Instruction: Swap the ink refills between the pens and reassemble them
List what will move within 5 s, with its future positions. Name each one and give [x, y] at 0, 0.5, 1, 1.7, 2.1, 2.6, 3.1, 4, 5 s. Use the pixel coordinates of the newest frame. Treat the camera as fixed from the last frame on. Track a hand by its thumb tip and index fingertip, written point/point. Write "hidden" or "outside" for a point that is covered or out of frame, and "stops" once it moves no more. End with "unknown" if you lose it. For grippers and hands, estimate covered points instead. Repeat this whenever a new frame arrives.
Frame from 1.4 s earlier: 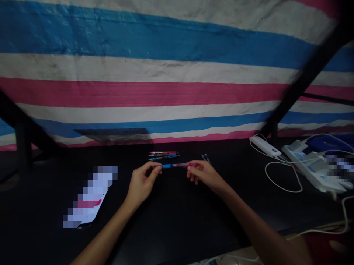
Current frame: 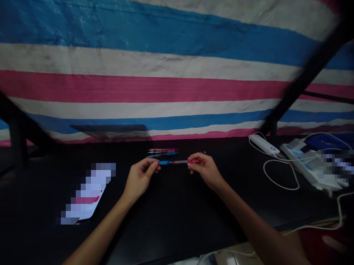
red pen with blue grip: [175, 162] [176, 156] [176, 156] [175, 163] [174, 164] [174, 163] [174, 165] [173, 163] [179, 168]
left hand: [159, 163]/[160, 163] [156, 161]/[156, 158] [155, 160]/[155, 157] [162, 166]/[161, 162] [160, 165]/[160, 162] [161, 165]/[160, 162] [161, 166]/[161, 162] [160, 164]/[161, 164] [163, 171]/[165, 171]
right hand: [189, 165]/[189, 160] [195, 157]/[194, 153] [196, 157]/[194, 153] [191, 156]/[187, 169] [190, 158]/[189, 167] [186, 163]/[186, 165] [186, 165]/[187, 169] [185, 167]/[184, 163] [189, 162]/[198, 171]

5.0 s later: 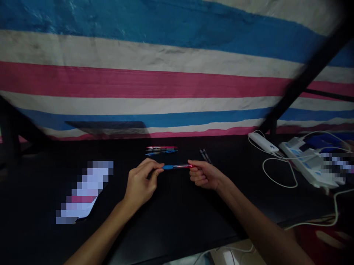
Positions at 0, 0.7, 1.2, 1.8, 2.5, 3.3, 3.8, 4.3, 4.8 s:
red pen with blue grip: [179, 166] [188, 164] [204, 160] [211, 164] [211, 164] [219, 157] [214, 159] stops
blue pen: [161, 152] [161, 152] [161, 152] [161, 152] [161, 152] [161, 152] [162, 161] [163, 163] [166, 153]
left hand: [162, 169]/[164, 169] [177, 180]/[177, 178] [175, 178]/[177, 178] [172, 177]/[174, 179] [166, 171]/[168, 166] [159, 166]/[160, 155] [157, 167]/[159, 164] [159, 170]/[161, 167] [156, 162]/[154, 162]
right hand: [188, 160]/[197, 169] [193, 153]/[189, 151] [207, 143]/[205, 149] [221, 143]/[220, 156] [221, 142]/[220, 156] [211, 151]/[212, 141] [212, 156]/[210, 149] [209, 155]/[208, 154] [191, 163]/[192, 165]

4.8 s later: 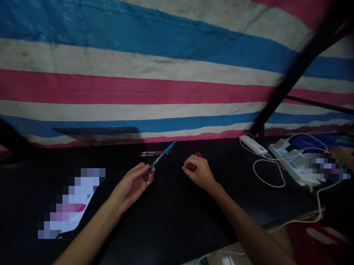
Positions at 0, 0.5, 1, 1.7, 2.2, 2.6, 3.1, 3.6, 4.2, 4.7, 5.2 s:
blue pen: [159, 158] [164, 168] [154, 180] [165, 169] [160, 178] [159, 183] [168, 165] stops
left hand: [149, 168]/[147, 168] [160, 181]/[166, 173] [169, 184]/[166, 181] [156, 173]/[155, 167] [153, 175]/[150, 177] [152, 174]/[148, 181] [153, 171]/[153, 163] stops
right hand: [185, 167]/[186, 169] [171, 181]/[177, 177] [167, 190]/[168, 182] [178, 168]/[175, 169] [169, 176]/[167, 186] [167, 184]/[170, 193] [179, 168]/[176, 162] [182, 166]/[181, 165] [180, 166]/[181, 162] [180, 165]/[179, 166] [181, 166]/[180, 162]

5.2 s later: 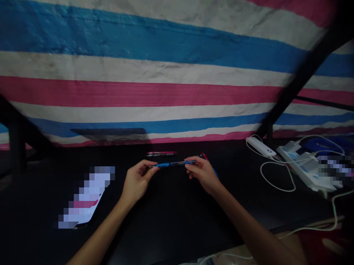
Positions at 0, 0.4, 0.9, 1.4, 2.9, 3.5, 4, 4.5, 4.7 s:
blue pen: [174, 163] [175, 163] [175, 158] [176, 157] [174, 165] stops
left hand: [159, 168]/[157, 165] [158, 166]/[157, 165] [155, 164]/[153, 160] [154, 164]/[152, 160] [159, 168]/[158, 165] stops
right hand: [186, 166]/[186, 163] [189, 166]/[190, 159] [197, 156]/[196, 153] [199, 154]/[198, 153] [185, 165]/[186, 158] [186, 163]/[186, 170] [183, 169]/[182, 163] [183, 169]/[183, 165] [186, 164]/[184, 172]

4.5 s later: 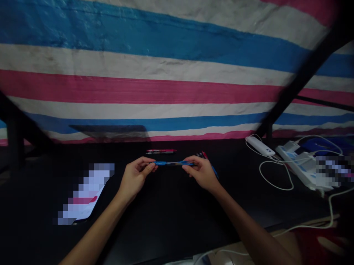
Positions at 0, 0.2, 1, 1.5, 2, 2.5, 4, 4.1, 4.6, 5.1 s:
blue pen: [173, 163] [173, 164] [171, 166] [178, 167] [187, 163] [184, 154] [210, 153] [214, 157] [217, 161] [215, 161]
left hand: [158, 165]/[156, 162] [157, 165]/[156, 162] [157, 165]/[156, 168] [162, 169]/[160, 172] [177, 178]/[178, 181] [170, 174]/[170, 174] [156, 168]/[158, 164] [158, 168]/[159, 165] [160, 164]/[163, 158] [159, 158]/[161, 153]
right hand: [183, 167]/[183, 163] [185, 162]/[184, 170] [182, 169]/[181, 167] [187, 161]/[194, 168] [193, 153]/[191, 154] [199, 133]/[194, 147] [204, 141]/[202, 141] [207, 146]/[206, 144] [207, 153]/[207, 153] [208, 153]/[208, 154]

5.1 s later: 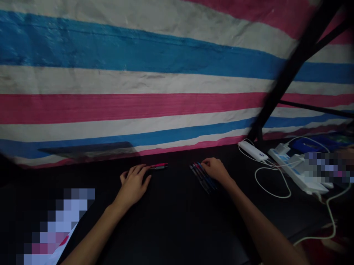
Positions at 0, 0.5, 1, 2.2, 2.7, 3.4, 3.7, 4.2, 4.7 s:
black pen: [153, 169] [149, 175] [147, 175] [154, 178] [162, 176] [159, 182] [156, 191] [157, 188] [156, 186]
red pen: [153, 166] [152, 173] [151, 173] stops
left hand: [149, 175]/[151, 169] [143, 180]/[147, 178] [139, 178]/[143, 177] [160, 184]/[153, 187] [149, 178]/[146, 167] [153, 185]/[152, 184] [150, 183]/[145, 190] [150, 190]/[149, 193] [148, 186]/[146, 189]
right hand: [202, 164]/[202, 165] [199, 165]/[200, 166] [201, 162]/[198, 161] [156, 200]/[155, 184] [173, 177]/[168, 176] [167, 183]/[166, 196] [162, 192]/[166, 205] [166, 194]/[161, 189] [171, 177]/[168, 187]

